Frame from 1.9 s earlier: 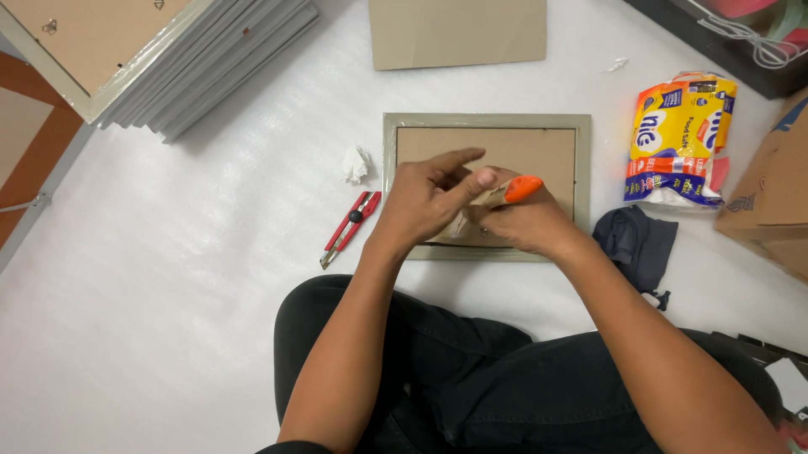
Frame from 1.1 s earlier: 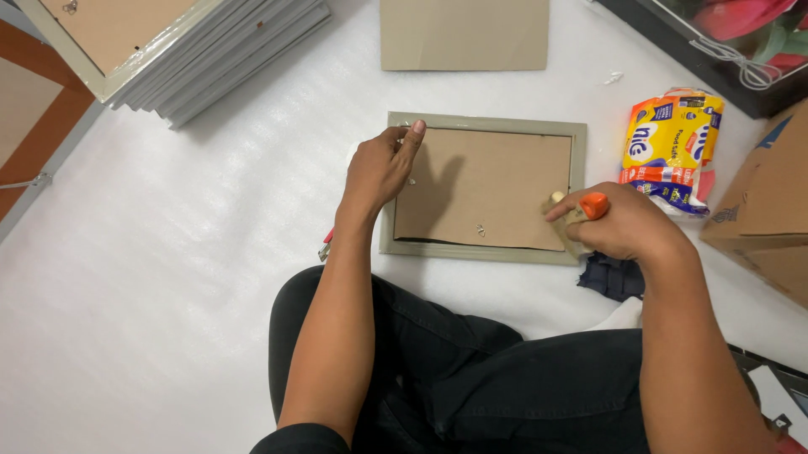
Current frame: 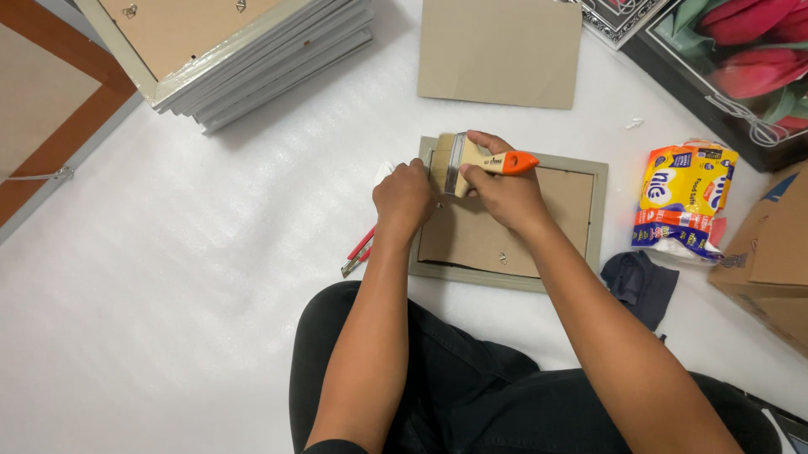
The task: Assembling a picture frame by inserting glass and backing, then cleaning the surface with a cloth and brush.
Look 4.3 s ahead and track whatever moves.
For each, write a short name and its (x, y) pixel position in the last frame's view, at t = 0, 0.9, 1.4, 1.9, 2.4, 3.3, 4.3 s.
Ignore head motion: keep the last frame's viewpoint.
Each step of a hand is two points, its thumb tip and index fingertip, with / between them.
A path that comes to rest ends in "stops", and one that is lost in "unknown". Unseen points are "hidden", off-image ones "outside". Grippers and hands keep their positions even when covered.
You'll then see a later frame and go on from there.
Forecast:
paintbrush with orange-tipped wooden handle: (470, 163) (617, 205) (622, 274) (542, 324) (516, 306) (434, 159) (487, 232)
left hand: (420, 194)/(417, 177) (415, 193)/(415, 170) (433, 208)/(427, 191) (442, 256)/(434, 232) (433, 247)/(429, 214) (402, 158)/(376, 146) (429, 192)/(416, 173)
right hand: (465, 170)/(471, 133) (621, 204)/(634, 204) (620, 264)/(635, 263) (532, 339)/(540, 320) (507, 316)/(515, 302) (431, 146)/(441, 148) (500, 223)/(495, 209)

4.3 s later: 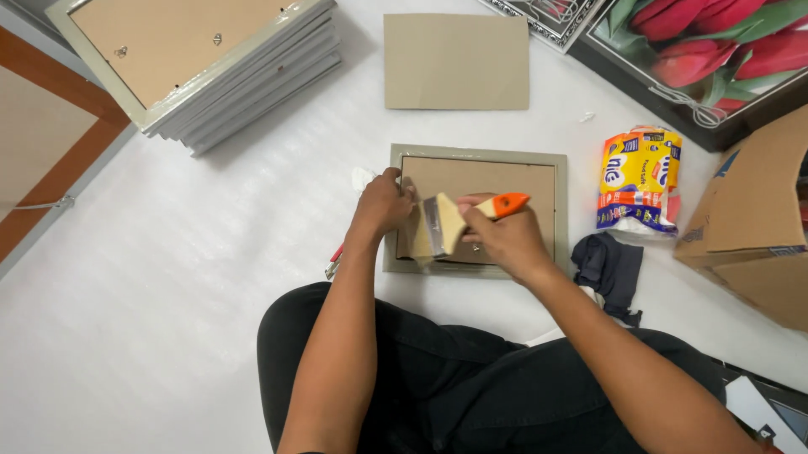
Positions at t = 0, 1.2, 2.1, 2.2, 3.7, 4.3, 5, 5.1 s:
paintbrush with orange-tipped wooden handle: (457, 221) (550, 158) (481, 207) (478, 210) (396, 233) (447, 231) (498, 219) (493, 185)
left hand: (408, 193)/(396, 178) (407, 195)/(395, 186) (468, 231)/(475, 176) (465, 232)/(470, 179) (393, 251)/(393, 236) (454, 241)/(454, 229) (505, 228)/(506, 214) (500, 195)/(506, 178)
right hand: (466, 211)/(463, 200) (555, 177)/(551, 156) (474, 219)/(463, 199) (472, 227)/(467, 200) (497, 232)/(491, 216) (504, 216)/(502, 224) (553, 175)/(541, 160) (558, 173)/(544, 158)

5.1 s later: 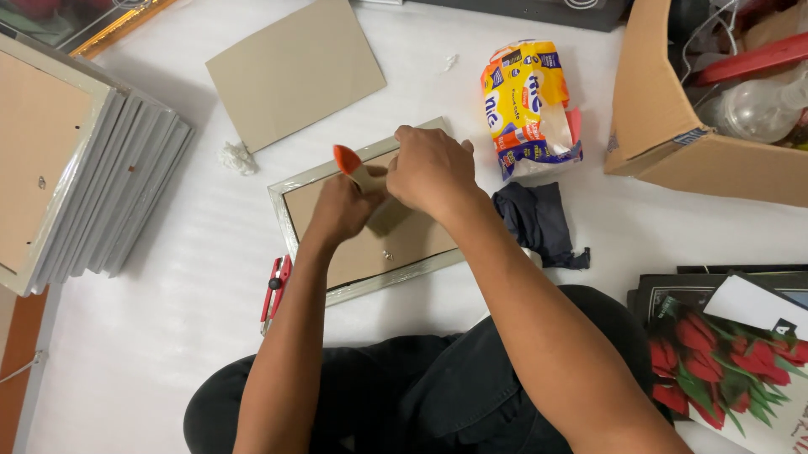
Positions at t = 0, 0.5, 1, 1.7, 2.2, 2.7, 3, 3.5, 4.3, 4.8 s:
paintbrush with orange-tipped wooden handle: (372, 189) (405, 157) (277, 175) (369, 270) (364, 287) (409, 147) (348, 132) (281, 231) (306, 223) (280, 198)
left hand: (381, 198)/(388, 174) (436, 176)/(430, 195) (286, 165)/(275, 158) (383, 250)/(374, 234) (387, 264)/(376, 244) (426, 168)/(420, 159) (361, 133)/(349, 119) (304, 220)/(288, 203) (321, 217)/(313, 192) (343, 211)/(306, 171)
right hand: (408, 160)/(405, 142) (422, 110)/(417, 100) (400, 126)/(400, 119) (407, 126)/(404, 129) (431, 113)/(427, 113) (405, 111)/(407, 105) (403, 108)/(404, 104) (402, 118)/(405, 110) (332, 196)/(353, 174) (369, 185)/(358, 152)

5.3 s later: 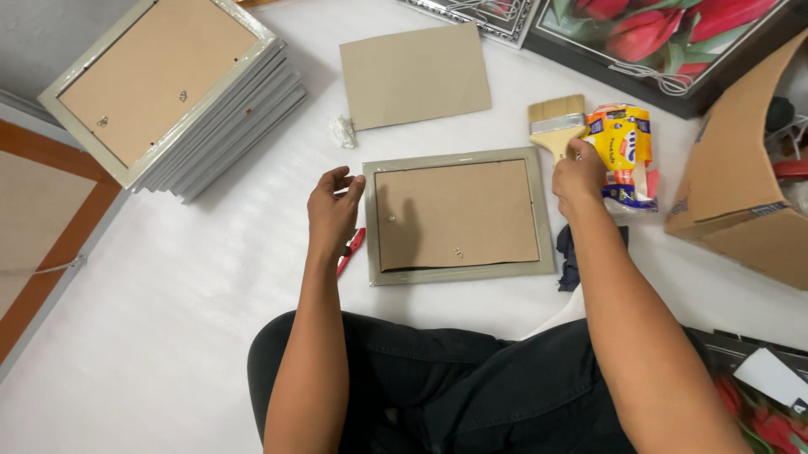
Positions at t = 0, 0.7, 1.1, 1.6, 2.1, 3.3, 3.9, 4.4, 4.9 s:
paintbrush with orange-tipped wooden handle: (559, 134) (543, 125) stops
white picture frame with city print: (457, 216) (455, 210) (450, 208) (442, 189) (453, 177) (412, 168) (437, 153) (442, 149) (444, 154)
crumpled white tissue: (342, 131) (342, 131) (342, 131) (342, 131) (342, 131) (342, 131) (344, 126) (430, 126) (455, 131)
left hand: (363, 179)/(347, 171) (369, 205)/(358, 206) (369, 199)/(360, 207) (349, 181)/(340, 188) (337, 172)/(352, 184) (329, 155)/(343, 199) (348, 150)/(348, 145) (422, 153)/(420, 161) (453, 190)/(424, 142)
right hand: (567, 162)/(575, 141) (528, 182)/(545, 175) (522, 193)/(537, 185) (527, 154)/(536, 143) (573, 105)/(540, 136) (451, 155)/(475, 126) (419, 159)/(441, 155) (425, 155)/(468, 84) (458, 136)/(459, 125)

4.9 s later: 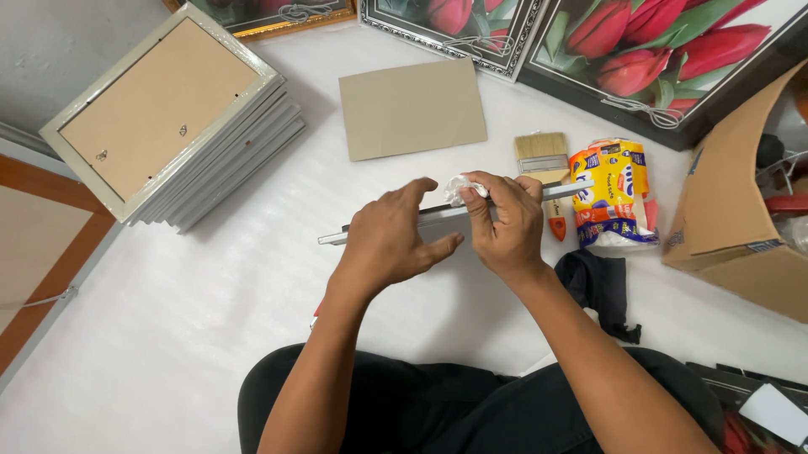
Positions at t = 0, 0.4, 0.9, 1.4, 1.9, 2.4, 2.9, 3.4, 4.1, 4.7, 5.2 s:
white picture frame with city print: (452, 214) (442, 208) (399, 145) (435, 161) (390, 199) (339, 192) (364, 184) (426, 204) (468, 229) (494, 235) (477, 235)
crumpled white tissue: (462, 189) (558, 168) (519, 185) (531, 183) (502, 184) (401, 222) (414, 204) (431, 180) (455, 149) (483, 114) (534, 109)
left hand: (456, 242)/(426, 190) (420, 228)/(417, 221) (346, 181)/(343, 189) (391, 185)/(397, 199) (374, 224)/(370, 212) (342, 216)/(335, 209) (385, 218)/(380, 207) (431, 250)/(430, 231) (446, 272)/(452, 258) (457, 288)/(468, 277) (430, 286)/(435, 284)
right hand: (462, 190)/(463, 178) (572, 176)/(559, 149) (498, 176)/(508, 192) (510, 165)/(510, 185) (490, 182)/(505, 188) (415, 250)/(408, 227) (423, 250)/(423, 214) (431, 228)/(435, 181) (447, 208)/(455, 155) (460, 196)/(487, 121) (534, 140)/(534, 113)

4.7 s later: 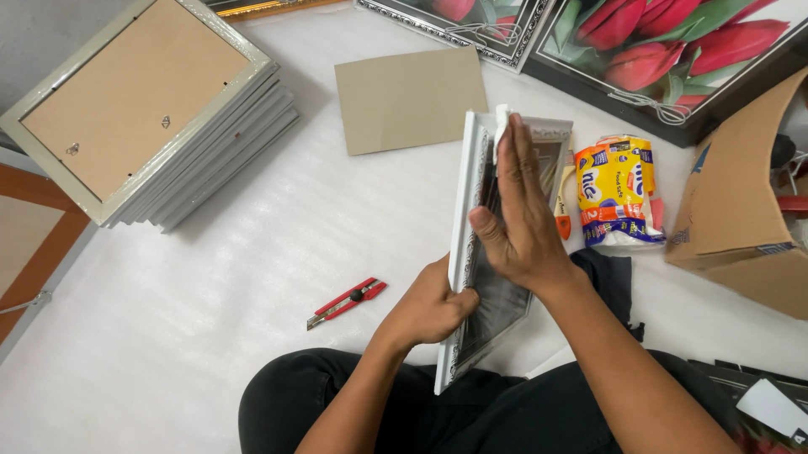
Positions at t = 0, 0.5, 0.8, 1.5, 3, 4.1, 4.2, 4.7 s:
white picture frame with city print: (502, 246) (484, 245) (470, 243) (430, 221) (308, 168) (510, 250) (498, 249) (416, 194)
crumpled white tissue: (501, 122) (549, 114) (551, 118) (498, 150) (375, 253) (527, 125) (479, 150) (410, 203)
left hand: (465, 302)/(475, 289) (436, 299)/(441, 297) (420, 299)/(425, 296) (397, 272)/(404, 257) (318, 213)/(302, 199) (476, 293)/(470, 300) (475, 286)/(469, 292) (412, 246)/(415, 239)
right hand: (473, 210)/(501, 128) (550, 148)/(546, 117) (544, 149)/(550, 117) (496, 179)/(496, 153) (382, 323)/(379, 265) (503, 189)/(520, 131) (474, 225)/(476, 160) (407, 286)/(411, 210)

